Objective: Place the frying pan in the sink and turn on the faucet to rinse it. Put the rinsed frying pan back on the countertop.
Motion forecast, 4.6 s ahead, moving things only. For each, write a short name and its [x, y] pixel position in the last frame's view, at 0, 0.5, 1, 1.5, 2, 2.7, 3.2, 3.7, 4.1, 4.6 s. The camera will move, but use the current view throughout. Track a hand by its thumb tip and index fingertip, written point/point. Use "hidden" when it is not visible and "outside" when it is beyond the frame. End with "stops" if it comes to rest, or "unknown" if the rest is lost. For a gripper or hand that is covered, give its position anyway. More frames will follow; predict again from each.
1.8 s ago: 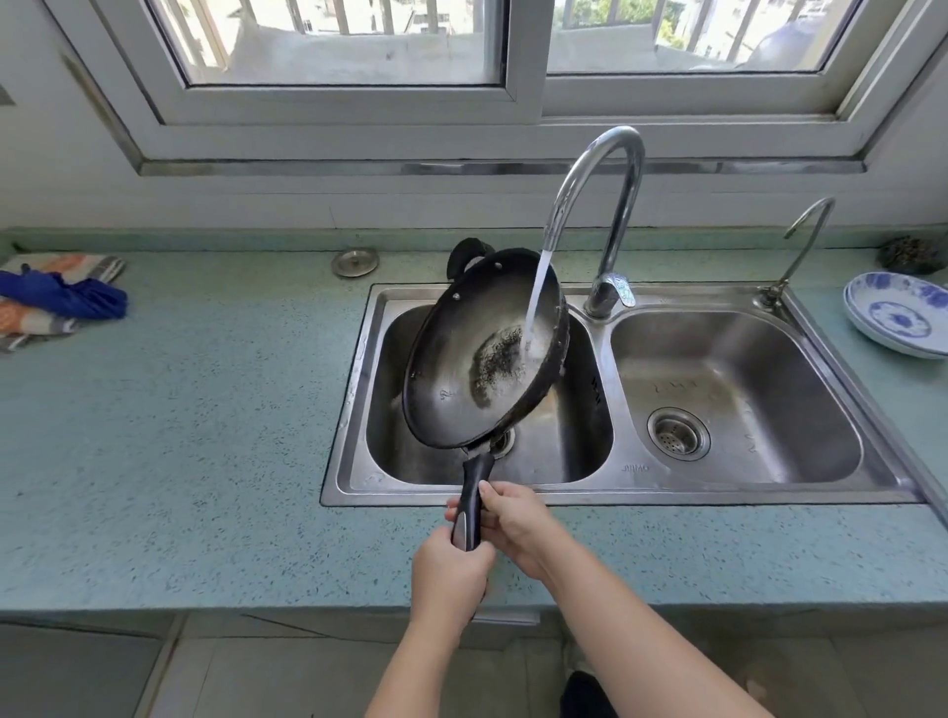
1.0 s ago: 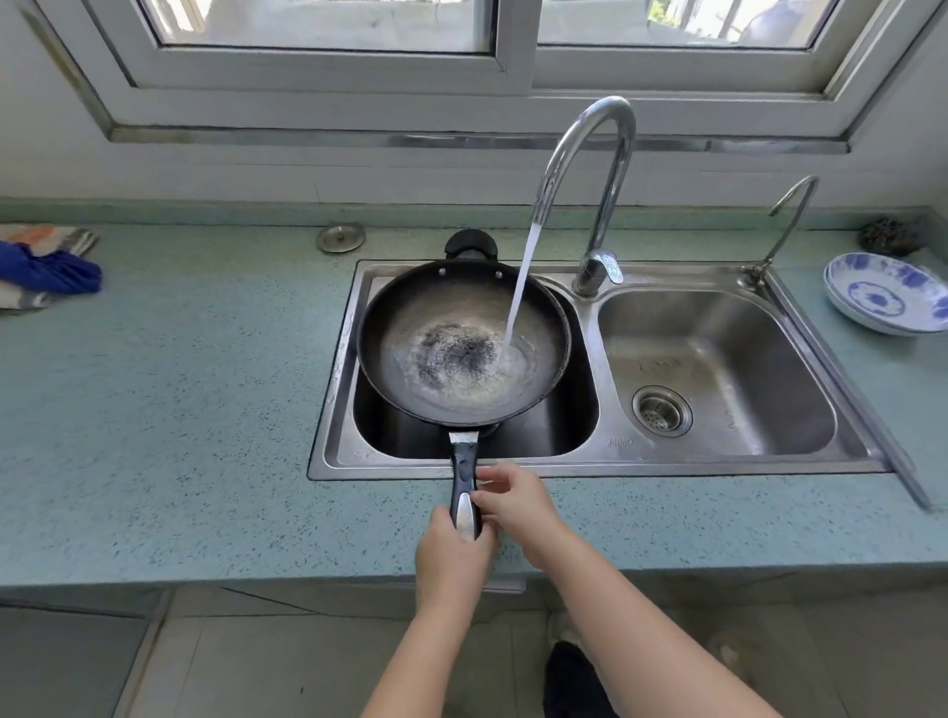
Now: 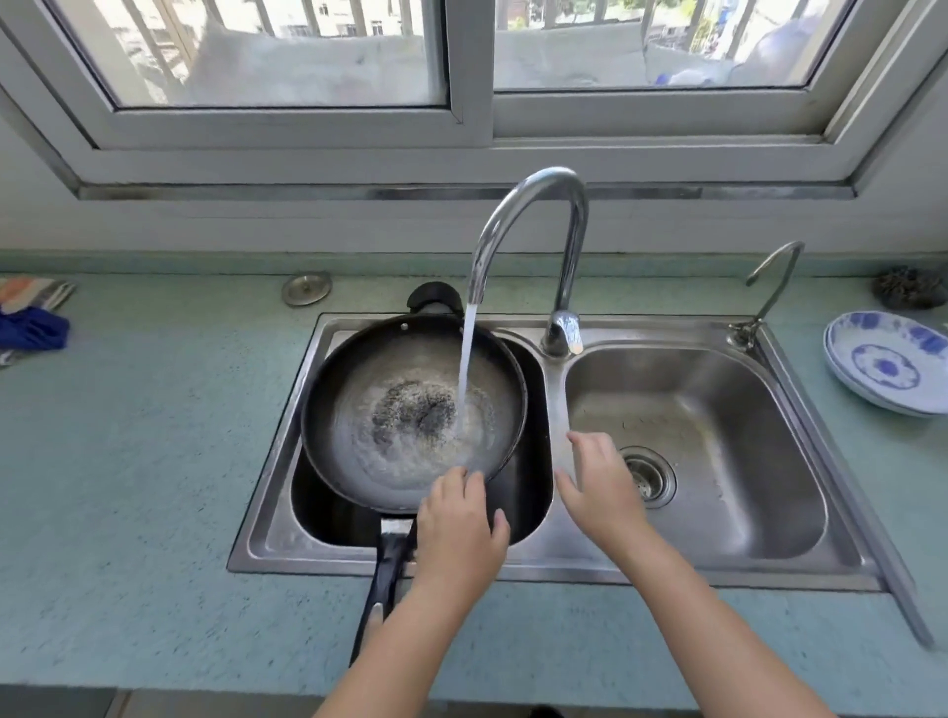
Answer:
black frying pan: [415, 416] [415, 416] [415, 416] [415, 416] [415, 416] [405, 418] [399, 417] [402, 399] [396, 390] [384, 384]
left hand: [501, 527]/[482, 500] [541, 461]/[525, 429] [561, 442]/[544, 410] [534, 478]/[517, 449] [432, 590]/[417, 541] [399, 637]/[376, 584] [400, 637]/[382, 576] [369, 663]/[376, 586] [330, 673]/[363, 584] [304, 681]/[342, 586]
right hand: [558, 464]/[568, 428] [573, 415]/[574, 361] [567, 402]/[568, 354] [560, 442]/[569, 408] [488, 513]/[502, 474] [397, 612]/[412, 584] [378, 598]/[365, 605] [371, 563]/[337, 580] [362, 543]/[334, 552] [350, 541]/[333, 557]

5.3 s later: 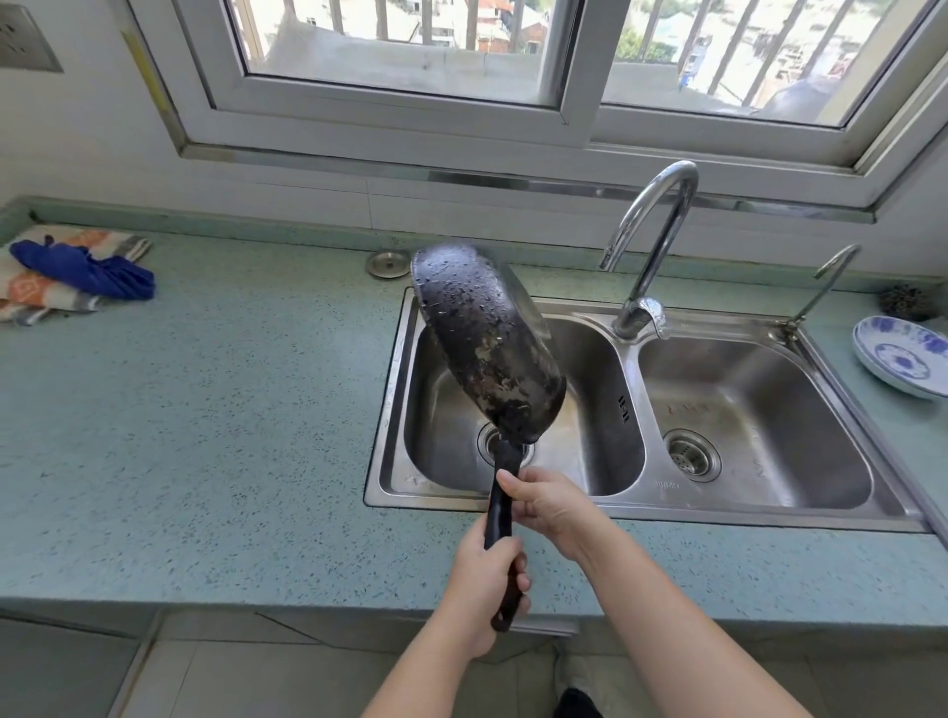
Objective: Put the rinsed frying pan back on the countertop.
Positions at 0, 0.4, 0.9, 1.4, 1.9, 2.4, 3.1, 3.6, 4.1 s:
black frying pan: [490, 343] [486, 347] [479, 349] [475, 350] [479, 350] [522, 349] [514, 378] [522, 380] [530, 372]
left hand: [521, 547]/[528, 527] [510, 551]/[518, 527] [510, 550]/[517, 526] [511, 549]/[518, 525] [510, 552]/[517, 527] [530, 566]/[530, 543] [549, 583]/[545, 558] [555, 563]/[554, 552] [566, 539]/[562, 535]
right hand: [492, 474]/[498, 486] [483, 481]/[487, 489] [478, 482]/[482, 489] [477, 481]/[484, 489] [479, 482]/[485, 492] [504, 485]/[504, 500] [520, 512]/[518, 523] [528, 523]/[528, 524] [525, 505]/[536, 512]

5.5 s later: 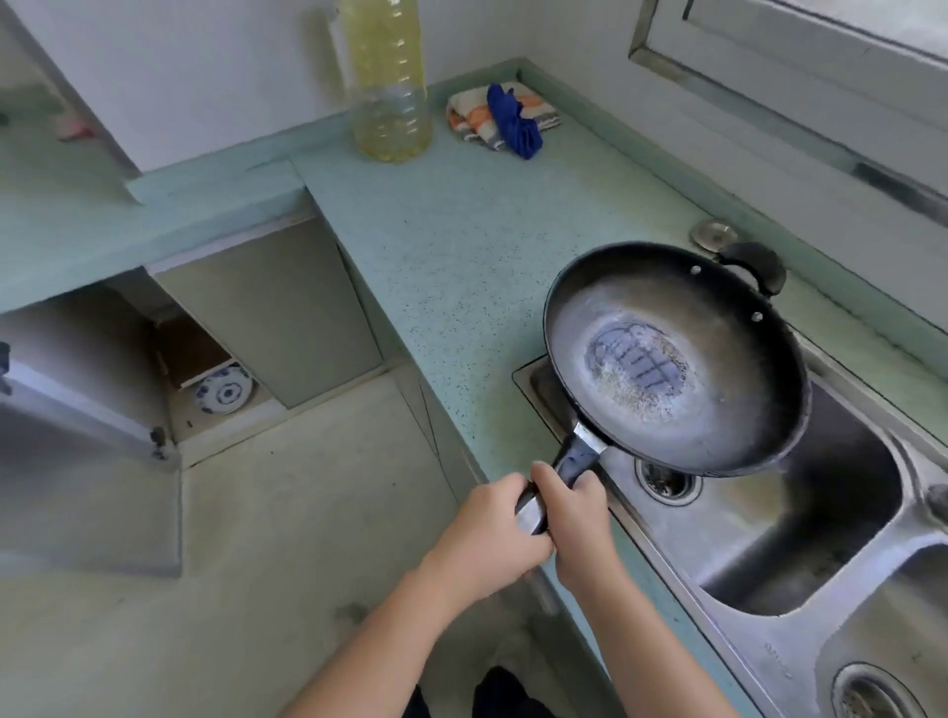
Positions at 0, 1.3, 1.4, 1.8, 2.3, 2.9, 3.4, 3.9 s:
black frying pan: [675, 360] outside outside outside outside outside outside outside
left hand: [543, 530]/[535, 518] outside outside outside outside [28, 195]/[26, 198] [61, 168]/[50, 172] [51, 160]/[47, 164]
right hand: [530, 473]/[560, 487] outside outside outside outside outside/[10, 193] [17, 174]/[37, 183] [29, 167]/[45, 176]

